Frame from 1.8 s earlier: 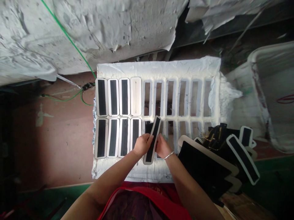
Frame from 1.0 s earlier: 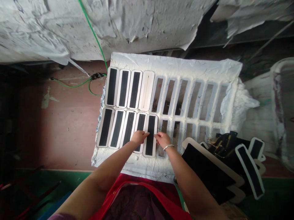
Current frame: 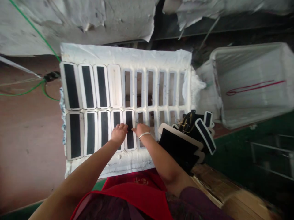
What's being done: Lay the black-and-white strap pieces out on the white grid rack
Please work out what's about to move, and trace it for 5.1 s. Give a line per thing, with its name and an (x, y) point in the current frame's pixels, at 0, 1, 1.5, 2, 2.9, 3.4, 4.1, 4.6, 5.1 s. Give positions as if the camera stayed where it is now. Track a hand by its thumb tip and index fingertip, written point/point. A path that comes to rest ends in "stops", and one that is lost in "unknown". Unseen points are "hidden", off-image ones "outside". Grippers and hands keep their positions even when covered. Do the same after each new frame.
black pouch piece with white-rimmed base: (179, 147) (158, 116) (140, 98) (130, 78) (130, 88) stops
black pouch piece with white-rimmed base: (204, 136) (204, 136) (204, 136) (204, 136) (204, 136) (204, 136) (204, 136) (206, 130) (184, 85)
left hand: (128, 131)/(128, 128) (146, 114)/(146, 113) (129, 96)/(130, 104) (128, 78)/(129, 84) (124, 84)/(124, 89) (126, 85)/(124, 88) (131, 98)/(129, 90) (130, 98)/(130, 88) unknown
right hand: (134, 131)/(137, 130) (165, 106)/(160, 107) unknown

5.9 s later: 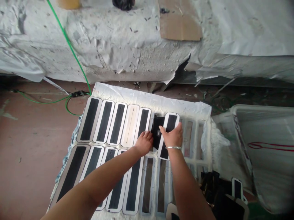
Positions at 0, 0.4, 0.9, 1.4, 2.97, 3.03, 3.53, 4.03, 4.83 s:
black pouch piece with white-rimmed base: (168, 136) (163, 136) (160, 138) (155, 131) (153, 130) stops
black pouch piece with white-rimmed base: (173, 213) (173, 213) (173, 213) (173, 213) (173, 213) (173, 213) (173, 213) (163, 210) (141, 203)
left hand: (152, 142)/(153, 138) (159, 142)/(156, 141) (157, 136)/(154, 138) (151, 129)/(148, 134) (151, 129)/(149, 126) (153, 128)/(153, 124) (152, 139)/(155, 129) (169, 209)/(171, 191) (149, 205)/(149, 200)
right hand: (160, 127)/(180, 123) (157, 128)/(174, 124) (164, 128)/(167, 126) (160, 122)/(161, 123) (157, 122)/(160, 121) (157, 121)/(160, 121) (196, 186)/(199, 181) unknown

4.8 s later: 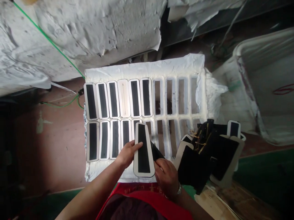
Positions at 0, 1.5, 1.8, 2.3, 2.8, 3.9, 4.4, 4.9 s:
black pouch piece with white-rimmed base: (145, 150) (147, 137) (150, 139) (149, 139) (147, 138) (148, 135) stops
black pouch piece with white-rimmed base: (191, 165) (191, 165) (191, 165) (191, 165) (191, 165) (186, 161) (190, 164) (171, 159)
left hand: (140, 141)/(143, 141) (146, 139)/(142, 145) (146, 141)/(145, 147) (144, 143)/(142, 147) (146, 147)/(147, 147) (151, 163)/(148, 152) (154, 151)/(153, 141) (157, 143)/(156, 131)
right hand: (156, 167)/(152, 164) (149, 133)/(151, 136) (152, 135)/(154, 137) (151, 134)/(154, 134) (151, 133)/(157, 135) (202, 166)/(196, 158) (203, 155)/(198, 150) (181, 138)/(173, 141)

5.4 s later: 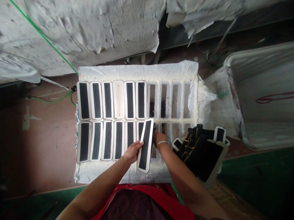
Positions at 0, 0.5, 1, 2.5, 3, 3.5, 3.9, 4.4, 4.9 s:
black pouch piece with white-rimmed base: (146, 145) (155, 138) (154, 139) (156, 142) stops
black pouch piece with white-rimmed base: (209, 160) (209, 160) (209, 160) (208, 156) (208, 158) (194, 136) (208, 139) (214, 106) (199, 99)
left hand: (144, 142)/(145, 144) (154, 134)/(154, 138) (151, 140)/(148, 145) (158, 166)/(157, 153) (171, 151)/(169, 144) (182, 140)/(179, 130) (195, 128)/(200, 126) (186, 117)/(195, 107) (191, 103)/(188, 107)
right hand: (152, 133)/(153, 135) (165, 128)/(156, 134) (154, 137)/(156, 140) (207, 146)/(214, 143) (217, 155)/(223, 157) (207, 130)/(199, 126) (204, 120)/(197, 123) (210, 96)/(210, 99) (200, 94)/(202, 99)

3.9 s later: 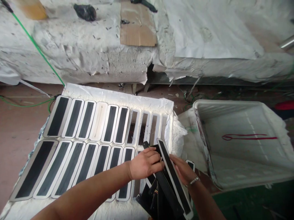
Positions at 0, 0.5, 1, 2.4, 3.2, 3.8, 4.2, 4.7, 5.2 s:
black pouch piece with white-rimmed base: (171, 178) (181, 141) (173, 131) (171, 132) (168, 128) stops
black pouch piece with white-rimmed base: (174, 194) (174, 194) (174, 194) (174, 194) (174, 194) (184, 209) (174, 159) (170, 144) (163, 131)
left hand: (159, 165)/(164, 164) (159, 148)/(168, 139) (165, 134)/(163, 137) (163, 137)/(158, 136) (163, 159)/(166, 153) (169, 183)/(165, 177) (161, 161)/(161, 159) (161, 157)/(161, 157) (155, 143)/(156, 142)
right hand: (171, 156)/(166, 157) (178, 133)/(179, 135) (173, 128)/(174, 132) (170, 125)/(169, 120) (200, 184)/(204, 182) (189, 196)/(181, 187) (183, 155)/(176, 147) (170, 133)/(168, 134) (164, 125)/(164, 127)

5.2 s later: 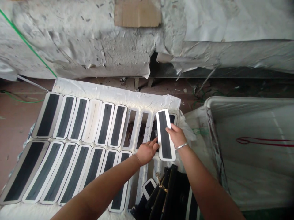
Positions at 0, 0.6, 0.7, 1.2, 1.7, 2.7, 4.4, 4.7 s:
black pouch piece with white-rimmed base: (165, 135) (156, 133) stops
black pouch piece with white-rimmed base: (185, 197) (185, 197) (185, 197) (185, 197) (185, 197) (164, 162) hidden (144, 130)
left hand: (154, 150)/(156, 148) (152, 138)/(149, 141) (151, 137)/(148, 140) (152, 138)/(149, 140) (152, 139)/(150, 137) (131, 138)/(133, 137) unknown
right hand: (166, 129)/(167, 131) (161, 130)/(161, 133) (161, 129)/(162, 133) (160, 129)/(163, 132) (199, 171)/(198, 172) (167, 157)/(165, 155) (187, 172)/(189, 175) (181, 211)/(189, 210)

